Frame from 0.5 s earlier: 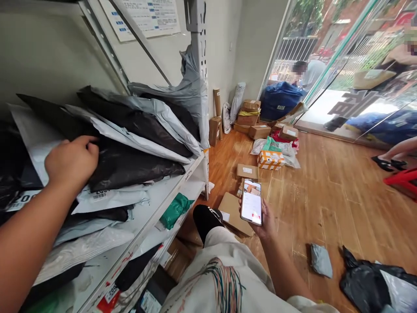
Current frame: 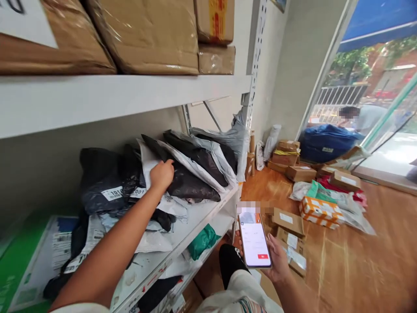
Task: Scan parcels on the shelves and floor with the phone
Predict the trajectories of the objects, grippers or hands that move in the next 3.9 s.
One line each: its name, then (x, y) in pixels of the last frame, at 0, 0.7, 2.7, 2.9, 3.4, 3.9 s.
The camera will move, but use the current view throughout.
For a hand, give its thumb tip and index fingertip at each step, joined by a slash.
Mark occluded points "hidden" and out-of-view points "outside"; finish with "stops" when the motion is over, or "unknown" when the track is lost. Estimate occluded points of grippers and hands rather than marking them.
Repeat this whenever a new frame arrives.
smartphone: (253, 238) (177, 157) (182, 135) (182, 136) (181, 137) (181, 133)
black plastic mailer bag: (186, 181) (181, 189) (184, 179) stops
left hand: (171, 165)/(173, 162) (166, 165)/(170, 162) (180, 153)/(180, 153) stops
right hand: (268, 233)/(247, 228) (183, 152)/(169, 158) (180, 126)/(178, 136) (180, 126)/(178, 136) (179, 128)/(175, 136) (183, 130)/(177, 132)

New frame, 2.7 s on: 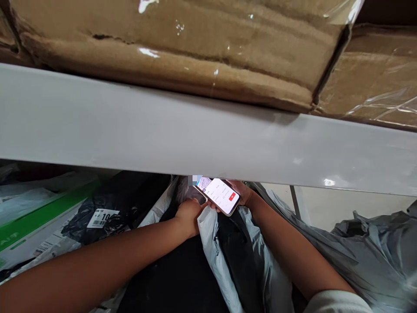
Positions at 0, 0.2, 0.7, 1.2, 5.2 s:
smartphone: (217, 194) (217, 194) (217, 194) (218, 190) (296, 271)
black plastic mailer bag: (175, 274) (175, 275) (176, 275) (174, 280) (187, 271)
left hand: (202, 215)/(205, 212) (202, 216)/(205, 212) (203, 215)/(206, 211) (199, 215)/(201, 211) (199, 206)/(200, 196)
right hand: (221, 180)/(211, 192) (222, 179)/(212, 191) (221, 179)/(211, 188) (222, 189)/(214, 184) (299, 289)/(299, 249)

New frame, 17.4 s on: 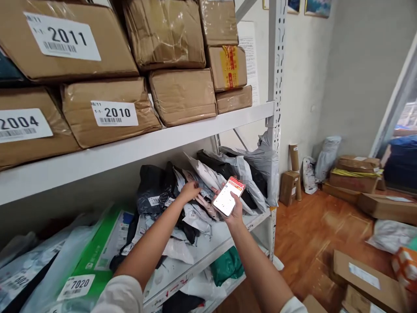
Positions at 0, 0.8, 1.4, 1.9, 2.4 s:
smartphone: (229, 197) (240, 186) (236, 234) (229, 228) (235, 209)
pink patterned mailer bag: (207, 206) (207, 204) (206, 220) (207, 220) (213, 217)
left hand: (204, 187)/(203, 182) (203, 169)/(202, 173) (204, 190)/(209, 195) (208, 234)/(213, 221) (202, 202)/(204, 204)
right hand: (230, 192)/(225, 184) (240, 183)/(237, 179) (231, 247)/(226, 222) (224, 232)/(226, 220) (230, 211)/(230, 205)

